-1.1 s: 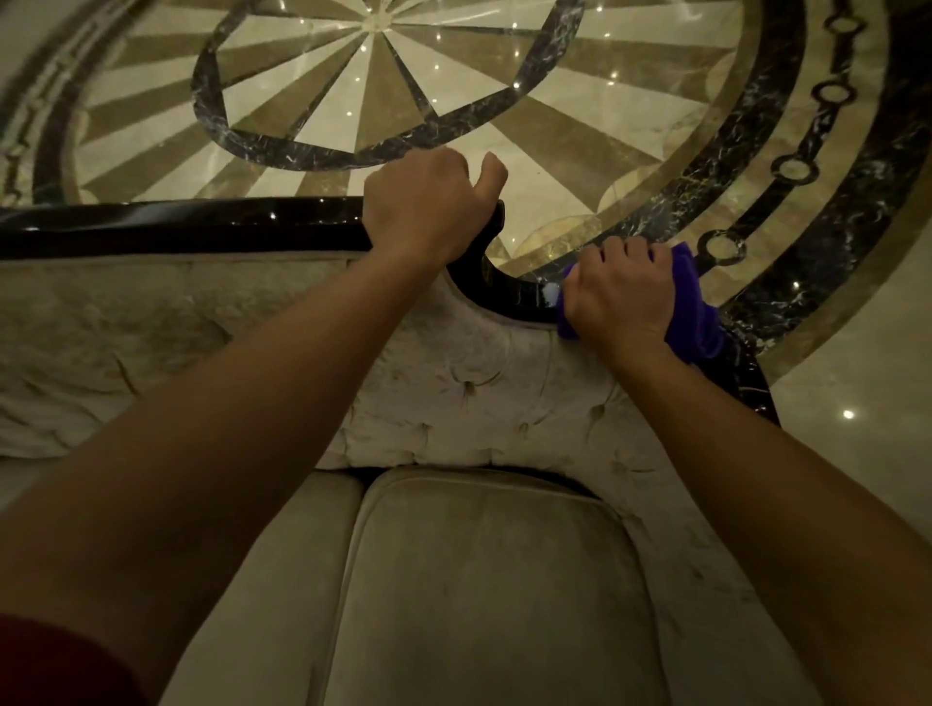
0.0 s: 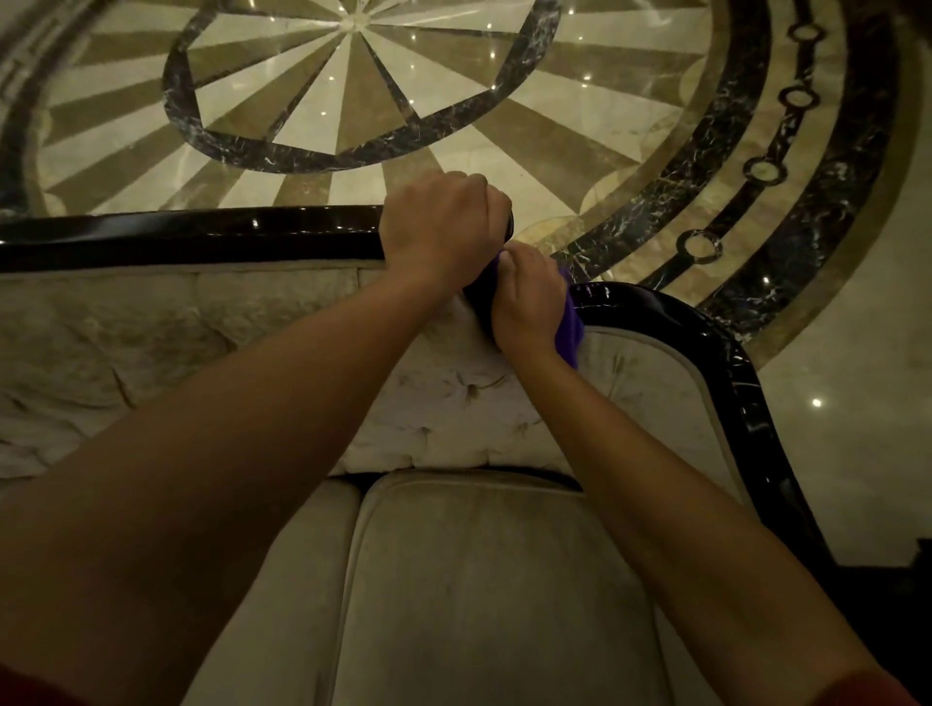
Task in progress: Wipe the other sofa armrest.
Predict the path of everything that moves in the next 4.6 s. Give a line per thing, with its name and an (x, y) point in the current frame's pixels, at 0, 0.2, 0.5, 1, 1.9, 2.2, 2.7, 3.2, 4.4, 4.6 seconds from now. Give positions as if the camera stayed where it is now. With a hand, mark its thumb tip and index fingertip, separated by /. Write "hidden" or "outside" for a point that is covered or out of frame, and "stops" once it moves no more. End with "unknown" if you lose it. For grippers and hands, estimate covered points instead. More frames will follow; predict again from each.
purple cloth: (565, 323) (488, 315) (482, 312) (656, 321) (858, 482) (846, 614) outside hidden hidden hidden
left hand: (485, 180)/(464, 213) (492, 168)/(469, 165) (504, 171)/(475, 177) (486, 183)/(462, 198) (486, 184)/(454, 205) (598, 312)/(605, 322) outside unknown
right hand: (509, 254)/(499, 272) (507, 237)/(485, 255) (511, 233)/(485, 258) (573, 277)/(599, 272) (839, 408)/(866, 403) (804, 505)/(831, 493) outside unknown

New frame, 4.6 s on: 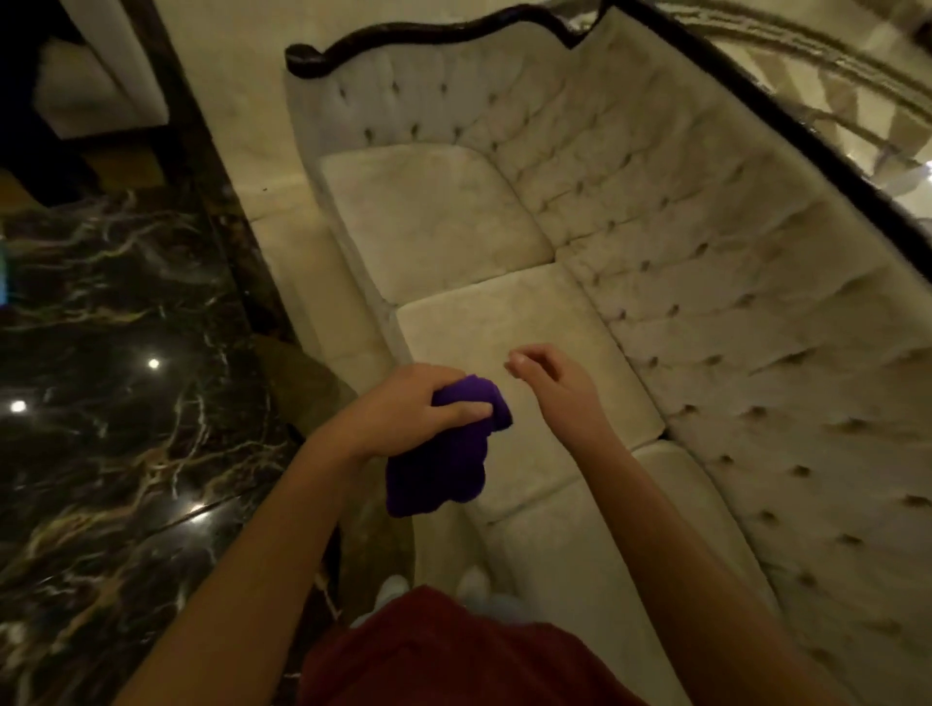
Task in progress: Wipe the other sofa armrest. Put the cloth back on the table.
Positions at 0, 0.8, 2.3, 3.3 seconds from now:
purple cloth: (444, 448) (236, 281) (243, 473) (232, 473)
left hand: (487, 400)/(482, 400) (220, 234)/(230, 223) (229, 502)/(233, 513) (258, 469)/(244, 486)
right hand: (517, 355)/(507, 359) (224, 208)/(197, 206) (228, 465)/(215, 467) (252, 451)/(231, 466)

